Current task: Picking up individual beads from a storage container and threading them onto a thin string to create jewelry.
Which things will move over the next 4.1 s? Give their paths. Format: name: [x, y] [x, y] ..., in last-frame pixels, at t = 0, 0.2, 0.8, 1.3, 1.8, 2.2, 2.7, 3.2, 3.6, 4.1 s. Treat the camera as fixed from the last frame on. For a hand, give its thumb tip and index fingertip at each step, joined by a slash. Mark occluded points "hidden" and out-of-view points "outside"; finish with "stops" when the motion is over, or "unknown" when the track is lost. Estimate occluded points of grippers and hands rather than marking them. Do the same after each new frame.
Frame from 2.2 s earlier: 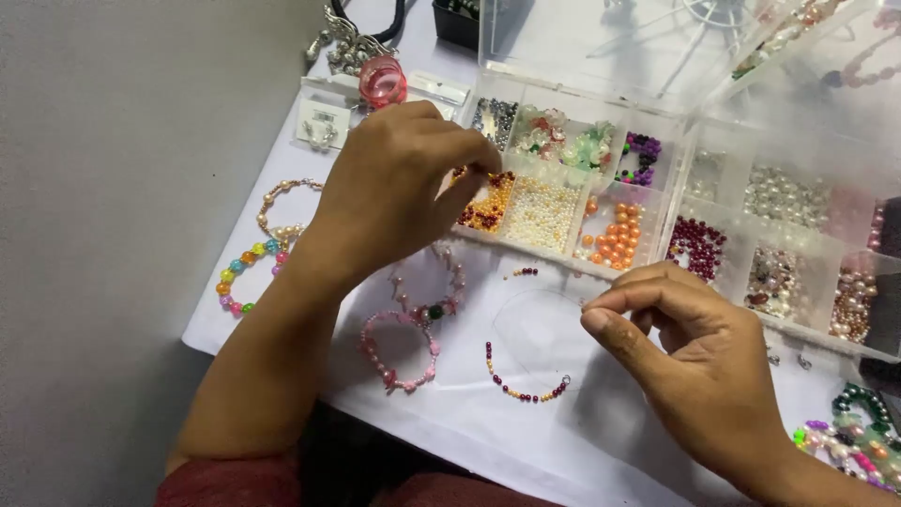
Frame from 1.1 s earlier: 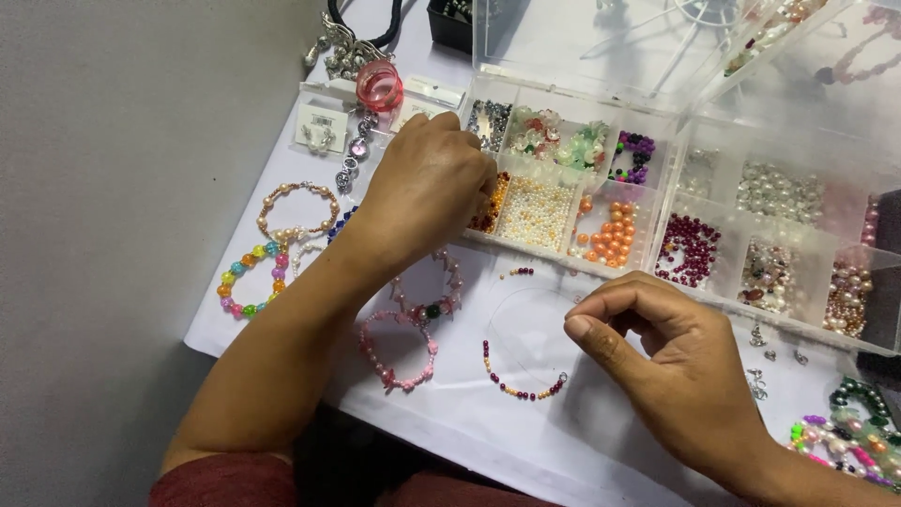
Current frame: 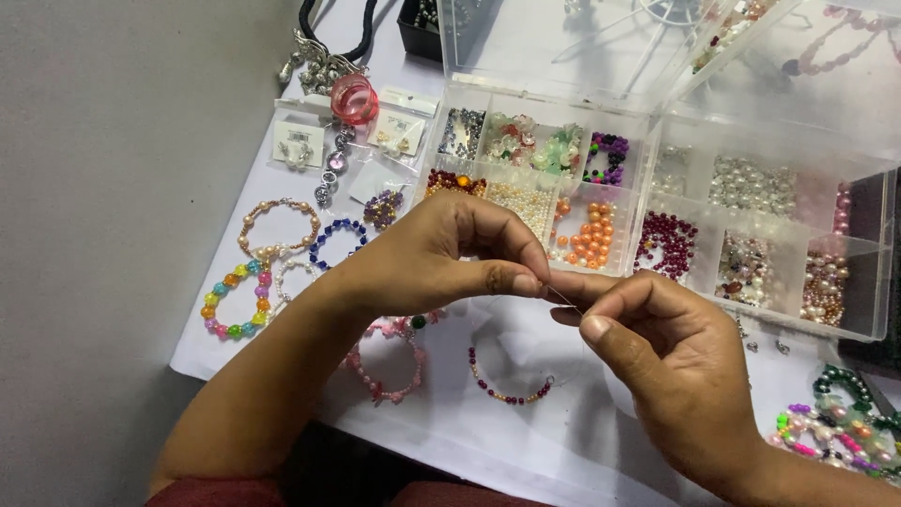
tiny gold bead: [545, 286] [544, 291] [542, 294] [542, 296] [541, 299] [542, 301] [541, 302] [541, 306] hidden hidden
left hand: [538, 286]/[546, 281] [538, 293]/[546, 284] [537, 290]/[547, 287] [538, 297]/[550, 293] [537, 299]/[550, 294] [537, 300]/[550, 296] [538, 302]/[551, 297] [540, 307]/[551, 299] [549, 271]/[546, 269] [565, 274]/[559, 282]
right hand: [586, 320]/[589, 335] [582, 326]/[587, 337] [581, 327]/[586, 338] [582, 327]/[588, 340] [581, 329]/[588, 342] [579, 332]/[585, 342] [579, 332]/[585, 342] [572, 333]/[576, 346] [568, 318]/[565, 325] [574, 309]/[570, 287]

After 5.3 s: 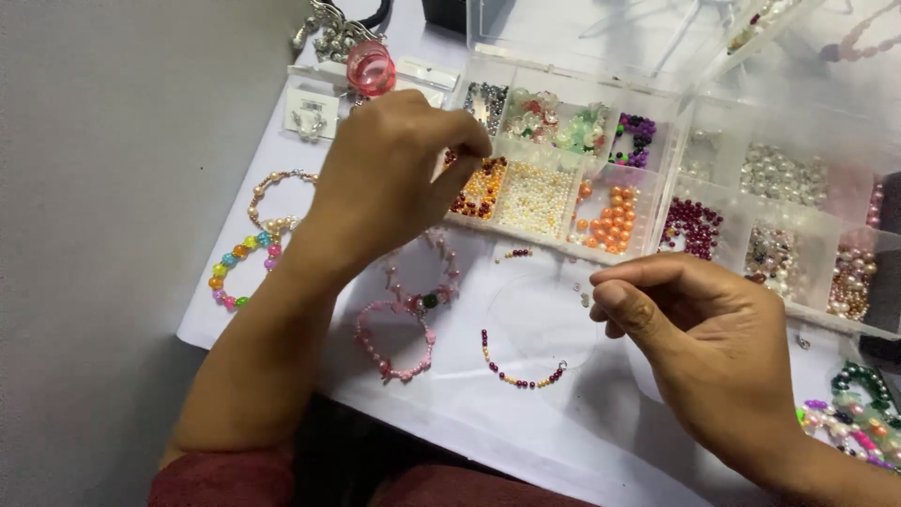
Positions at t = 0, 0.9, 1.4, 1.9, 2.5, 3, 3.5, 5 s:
tiny gold bead: hidden hidden [507, 165] [579, 275] [579, 281] [581, 274] [581, 279] hidden
left hand: [475, 157]/[481, 155] [456, 164]/[456, 175] [503, 172]/[499, 163] [574, 275]/[581, 277] [577, 285]/[580, 281] [577, 274]/[586, 282] [577, 276]/[580, 286] [588, 280]/[583, 274]
right hand: [603, 292]/[599, 287] [604, 289]/[602, 295] [607, 286]/[606, 289] [609, 309]/[608, 316] [600, 309]/[603, 319] [604, 305]/[599, 316] [598, 307]/[597, 317] [576, 297]/[572, 306]

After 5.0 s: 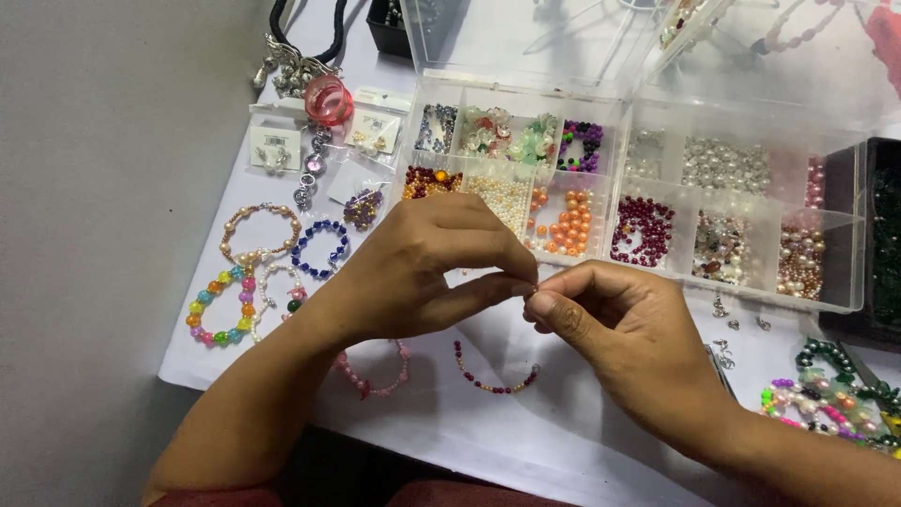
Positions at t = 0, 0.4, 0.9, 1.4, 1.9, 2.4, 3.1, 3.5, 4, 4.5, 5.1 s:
tiny gold bead: hidden hidden [528, 273] [537, 283] [539, 287] [537, 294] [534, 304] hidden hidden hidden hidden
left hand: [532, 286]/[529, 281] [531, 280]/[531, 272] [525, 270]/[533, 268] [534, 279]/[536, 276] [536, 282]/[536, 279] [538, 288]/[538, 285] [532, 297]/[521, 295] [534, 309]/[523, 297] [534, 293]/[541, 298] [515, 293]/[526, 299] [533, 322]/[536, 342]
right hand: [534, 302]/[533, 311] [544, 292]/[532, 274] [554, 305]/[551, 309] [550, 317]/[553, 326] [555, 313]/[563, 334] [549, 313]/[560, 330] [538, 313]/[536, 310] [534, 316]/[537, 311] [717, 221]/[720, 225] [741, 205]/[702, 210] [546, 350]/[531, 338]

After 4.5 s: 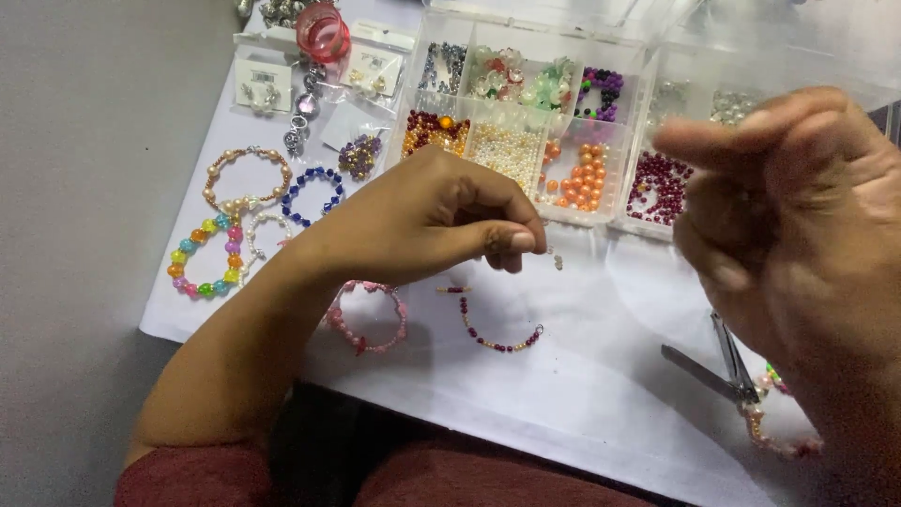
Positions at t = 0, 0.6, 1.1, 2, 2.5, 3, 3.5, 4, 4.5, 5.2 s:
left hand: [531, 241]/[541, 250] [549, 273]/[551, 294] [560, 287]/[553, 296] [557, 245]/[558, 246] [464, 255]/[471, 261] [443, 300]/[455, 283] [526, 323]/[566, 235] [494, 253]/[493, 259] [568, 316]/[608, 215] [523, 242]/[517, 244]
right hand: [814, 130]/[753, 146] [565, 299]/[549, 288] [607, 211]/[603, 227] [556, 268]/[543, 193] [610, 207]/[611, 208] [591, 225]/[597, 216] [560, 272]/[557, 267] [660, 201]/[623, 218] [584, 326]/[599, 317] [687, 179]/[707, 169]

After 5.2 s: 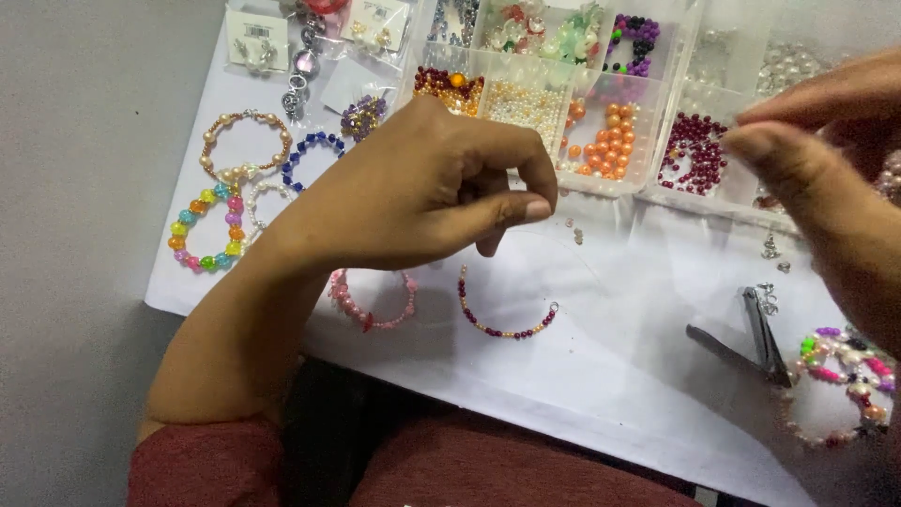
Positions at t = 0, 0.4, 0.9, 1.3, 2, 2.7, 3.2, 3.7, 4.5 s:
left hand: [546, 210]/[538, 213] [543, 224]/[541, 228] [532, 214]/[525, 217] [570, 211]/[576, 151] [600, 228]/[573, 215] [448, 67]/[457, 61] [395, 93]/[408, 101] [414, 75]/[406, 110] [554, 181]/[549, 147]
right hand: [737, 138]/[760, 126] [772, 121]/[765, 105] [729, 128]/[719, 122] [641, 183]/[636, 189] [583, 243]/[578, 227] [576, 258]/[576, 264] [585, 248]/[584, 248] [584, 249]/[580, 247] [597, 225]/[597, 226]

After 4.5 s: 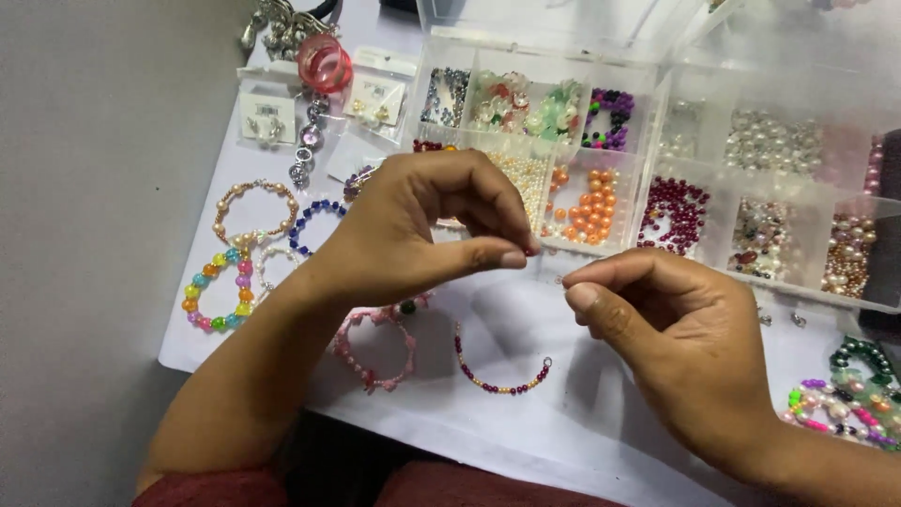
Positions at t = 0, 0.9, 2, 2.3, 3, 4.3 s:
small dark red bead: [531, 252] [535, 268] hidden hidden hidden [553, 284]
left hand: [528, 263]/[521, 235] [534, 280]/[528, 248] [498, 274]/[487, 286] [492, 278]/[479, 288] [528, 289]/[529, 291] [544, 286]/[525, 245]
right hand: [575, 293]/[575, 291] [573, 304]/[575, 313] [599, 275]/[612, 284] [596, 280]/[609, 288] [594, 290]/[601, 296] [582, 315]/[589, 323]

